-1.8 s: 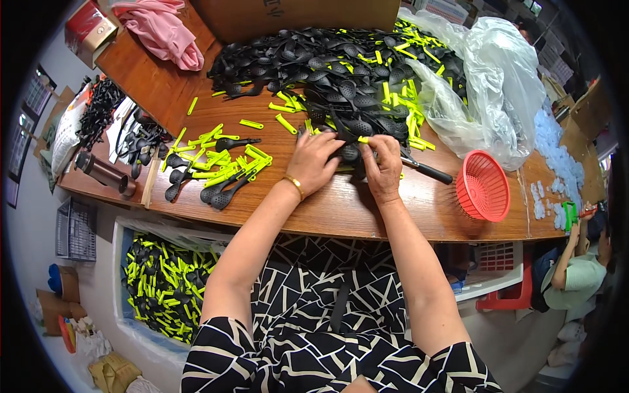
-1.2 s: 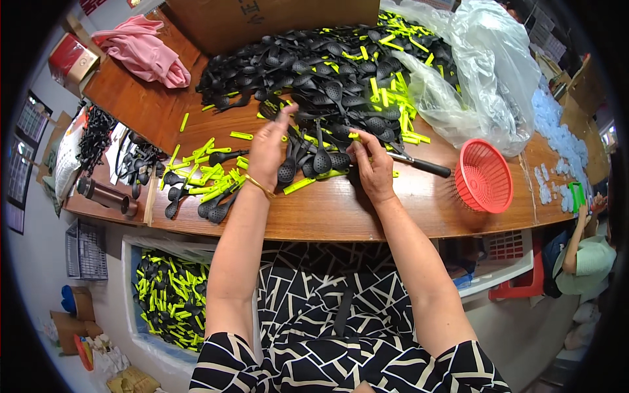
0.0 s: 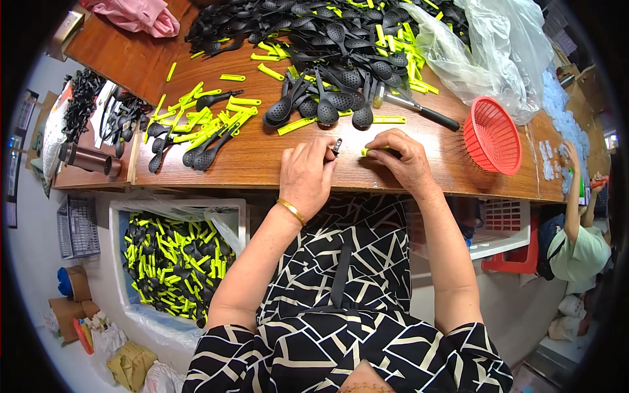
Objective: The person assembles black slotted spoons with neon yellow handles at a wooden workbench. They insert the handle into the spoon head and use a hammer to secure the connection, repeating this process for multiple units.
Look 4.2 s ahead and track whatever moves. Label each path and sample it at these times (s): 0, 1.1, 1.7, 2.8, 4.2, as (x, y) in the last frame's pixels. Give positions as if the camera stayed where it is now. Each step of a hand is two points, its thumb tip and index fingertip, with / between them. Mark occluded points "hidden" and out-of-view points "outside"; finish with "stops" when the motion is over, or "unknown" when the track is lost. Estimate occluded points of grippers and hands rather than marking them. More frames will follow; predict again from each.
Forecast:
black slotted spoon: (332, 149) (326, 172) (280, 199) (276, 170) (313, 165)
neon yellow handle piece: (367, 151) (339, 164) (295, 173) (285, 129) (346, 163)
neon yellow handle piece: (296, 125) (296, 125) (296, 125) (311, 140) (346, 161)
left hand: (335, 165)/(335, 146) (326, 178)/(328, 166) (288, 184)/(301, 171) (281, 158)/(283, 146) (321, 173)/(333, 157)
right hand: (372, 153)/(372, 145) (346, 168)/(337, 154) (306, 170)/(295, 161) (322, 139)/(314, 129) (365, 163)/(363, 146)

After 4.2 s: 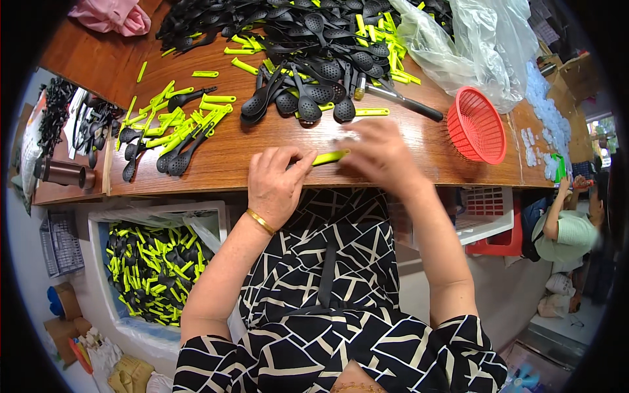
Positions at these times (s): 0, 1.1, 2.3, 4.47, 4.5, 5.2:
small hammer with black grip: (402, 100) (370, 154) (394, 132) stops
black slotted spoon: (305, 98) (305, 98) (313, 94) (292, 134) (291, 133) (307, 150)
neon yellow handle piece: hidden hidden hidden (401, 87) (401, 88) (411, 112)
left hand: (304, 170)/(316, 153) (298, 165)/(299, 161) (211, 218)/(214, 208) (293, 141)/(296, 123) (294, 142)/(297, 123) (313, 150)/(318, 136)
right hand: (349, 158)/(347, 141) (390, 179)/(388, 157) (341, 111)/(340, 102) (408, 95)/(411, 90) (408, 95)/(412, 92) (423, 121)/(417, 106)

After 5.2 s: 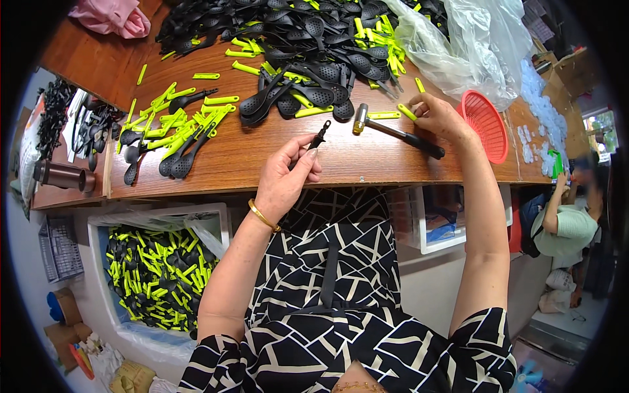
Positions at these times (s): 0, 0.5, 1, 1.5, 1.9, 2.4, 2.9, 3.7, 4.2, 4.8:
small hammer with black grip: (399, 135) (399, 135) (399, 135) (399, 135) (399, 135) (399, 135) (399, 135) (399, 135) (400, 141) (352, 165)
black slotted spoon: (309, 150) (318, 156) (323, 162) (326, 187) (301, 226) (291, 185) (318, 173) (307, 211) (312, 223) (307, 220)
neon yellow handle piece: (407, 112) (365, 127) (359, 131) (343, 176) (329, 184) (303, 139) (336, 141) (334, 183) (318, 178) (312, 167)
neon yellow handle piece: (383, 115) (383, 115) (383, 115) (383, 115) (383, 115) (383, 115) (336, 161) (331, 185) (318, 176) (312, 165)
left hand: (314, 151)/(317, 137) (323, 162)/(328, 145) (331, 165)/(334, 147) (325, 194)/(336, 171) (315, 209)/(323, 198) (300, 170)/(304, 159) (322, 174)/(329, 161) (322, 202)/(322, 197) (316, 196)/(325, 206) (314, 190)/(324, 197)
right hand: (419, 121)/(413, 106) (357, 136)/(363, 99) (352, 137)/(352, 118) (350, 178)/(346, 166) (330, 195)/(321, 188) (393, 115)/(391, 111) (350, 155)/(345, 146) (329, 190)/(334, 180) (411, 148)/(415, 140) (379, 168)/(359, 156)

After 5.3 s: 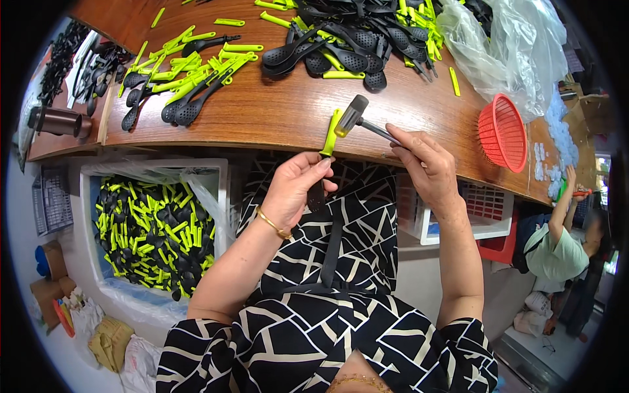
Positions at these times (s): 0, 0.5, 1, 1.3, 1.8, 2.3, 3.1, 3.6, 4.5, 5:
small hammer with black grip: (388, 136) (378, 143) (438, 121) (457, 129) stops
black slotted spoon: (318, 183) (319, 178) (210, 202) hidden hidden hidden hidden hidden hidden hidden
neon yellow handle piece: (331, 134) (337, 131) (230, 189) hidden hidden hidden hidden hidden hidden hidden
neon yellow handle piece: (332, 132) (338, 129) (232, 186) hidden hidden hidden hidden hidden hidden hidden
black slotted spoon: hidden hidden hidden hidden (296, 55) (313, 98) (330, 113) (339, 121) (314, 188) (328, 180)
neon yellow handle piece: hidden hidden hidden hidden hidden hidden (388, 96) (367, 110) (338, 153) (349, 134)
left hand: (326, 161)/(332, 158) (328, 157)/(329, 160) (221, 203)/(213, 198) (210, 181)/(207, 170) (295, 39)/(295, 31) (319, 98)/(324, 90) (339, 116)/(345, 106) (343, 124)/(349, 107) (327, 173)/(332, 168) (337, 164)/(342, 163)
right hand: (398, 151)/(390, 129) (400, 153)/(384, 134) (442, 120)/(438, 105) (350, 78)/(343, 65) (450, 71)/(456, 66) (429, 59)/(423, 48) (394, 99)/(391, 90) (374, 112)/(367, 99) (351, 165)/(342, 156) (441, 81)/(448, 77)

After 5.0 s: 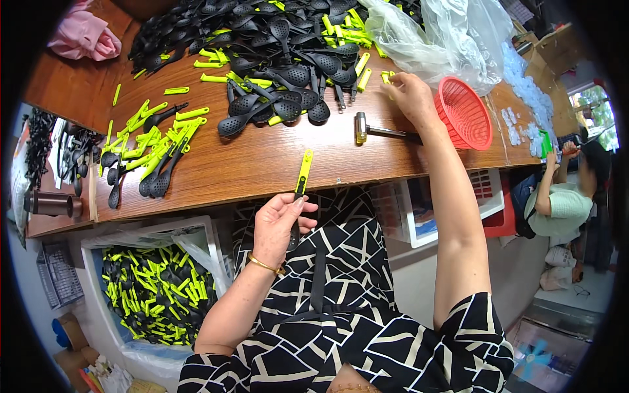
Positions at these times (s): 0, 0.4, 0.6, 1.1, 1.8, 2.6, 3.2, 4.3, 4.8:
small hammer with black grip: (399, 135) (399, 135) (389, 133) (346, 169) (379, 148) (379, 148) (379, 148) (341, 157) (324, 173)
neon yellow handle piece: (305, 168) (304, 171) (306, 170) (305, 170) (300, 176) (297, 171) (306, 179) (281, 172) (283, 173)
neon yellow handle piece: (385, 79) (380, 93) (380, 93) (380, 93) (380, 93) (317, 178) (309, 183) (281, 170) (284, 171)
left hand: (300, 199)/(306, 197) (298, 200)/(303, 200) (300, 199)/(306, 199) (301, 197)/(305, 199) (294, 205)/(296, 198) (296, 206)/(298, 194) (304, 203)/(303, 195) (285, 191)/(301, 198) (285, 195)/(301, 195)
right hand: (385, 86)/(391, 80) (397, 88)/(396, 83) (394, 138)/(394, 124) (362, 170)/(342, 160) (388, 88)/(389, 85) (314, 181)/(307, 166) (310, 185)/(305, 162) (353, 165)/(339, 151) (338, 178)/(319, 167)

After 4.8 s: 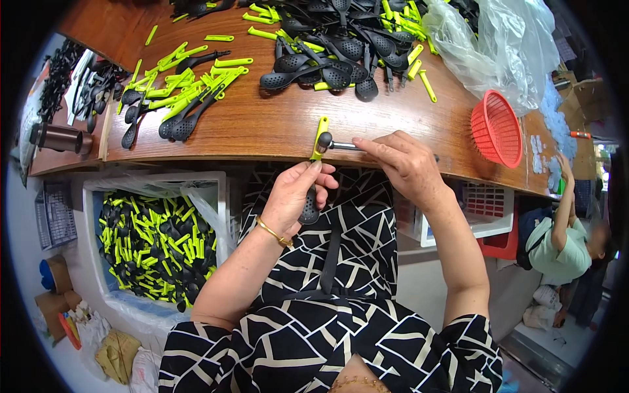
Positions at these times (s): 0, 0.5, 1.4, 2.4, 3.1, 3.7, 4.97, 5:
small hammer with black grip: (364, 147) (357, 147) (434, 129) stops
black slotted spoon: hidden hidden (303, 73) (295, 80) (291, 101) (292, 111) (326, 138) (326, 138)
neon yellow handle piece: hidden hidden hidden (364, 77) (333, 93) (363, 110) stops
neon yellow handle piece: (429, 85) (429, 85) (429, 85) (429, 85) (429, 85) (425, 81) (364, 130) (364, 129)
left hand: (317, 160)/(332, 165) (316, 164)/(320, 165) (174, 236)/(163, 222) (296, 95)/(293, 87) (296, 105)/(296, 99) (298, 112)/(298, 103) (339, 138)/(338, 129) (339, 139)/(337, 129)
right hand: (375, 156)/(360, 140) (374, 154)/(356, 138) (402, 105)/(396, 94) (351, 80)/(347, 72) (345, 95)/(345, 91) (429, 85)/(434, 79) (366, 135)/(363, 124) (365, 135)/(361, 124)

